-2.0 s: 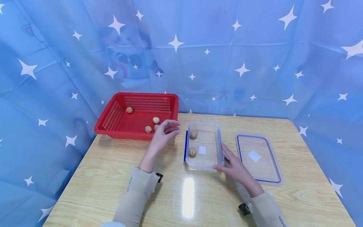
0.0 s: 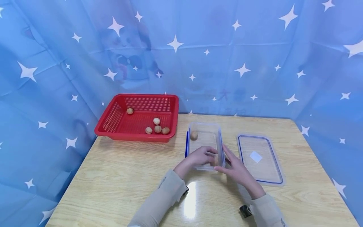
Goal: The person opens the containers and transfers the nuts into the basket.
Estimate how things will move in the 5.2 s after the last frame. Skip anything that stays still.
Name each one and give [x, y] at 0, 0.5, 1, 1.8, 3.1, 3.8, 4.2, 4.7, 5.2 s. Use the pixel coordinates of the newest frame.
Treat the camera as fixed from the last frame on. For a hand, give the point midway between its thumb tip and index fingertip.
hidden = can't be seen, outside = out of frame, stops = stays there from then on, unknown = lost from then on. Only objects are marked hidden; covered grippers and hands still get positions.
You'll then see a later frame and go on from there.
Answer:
light brown walnut: [214, 162] [216, 164] [216, 161] [217, 155] [199, 129] [180, 116] [168, 114] [150, 113] [149, 115]
left hand: [222, 156] [221, 164] [221, 161] [222, 154] [204, 127] [184, 115] [171, 112] [154, 112] [153, 113]

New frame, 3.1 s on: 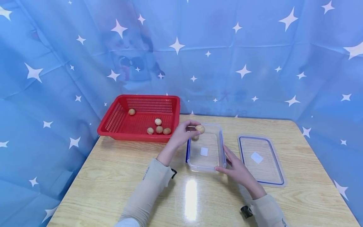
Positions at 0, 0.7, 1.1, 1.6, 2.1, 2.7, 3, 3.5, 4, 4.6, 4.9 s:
light brown walnut: [200, 129] [181, 116] [169, 114] [152, 113] [151, 116] [148, 124] stops
left hand: [205, 128] [185, 115] [173, 113] [156, 113] [155, 114] [154, 114] [155, 112] [159, 110] [166, 110] [179, 112] [186, 116]

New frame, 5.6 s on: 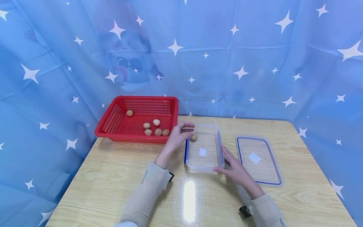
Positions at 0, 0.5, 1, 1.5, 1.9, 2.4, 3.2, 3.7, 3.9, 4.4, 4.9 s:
light brown walnut: [193, 137] [193, 137] hidden hidden hidden [209, 141] [214, 149] [214, 149] [214, 149] [213, 144] [200, 123]
left hand: [198, 128] [206, 134] [212, 135] [211, 136] [211, 137] [217, 142] [220, 149] [221, 149] [220, 149] [219, 143] [205, 122]

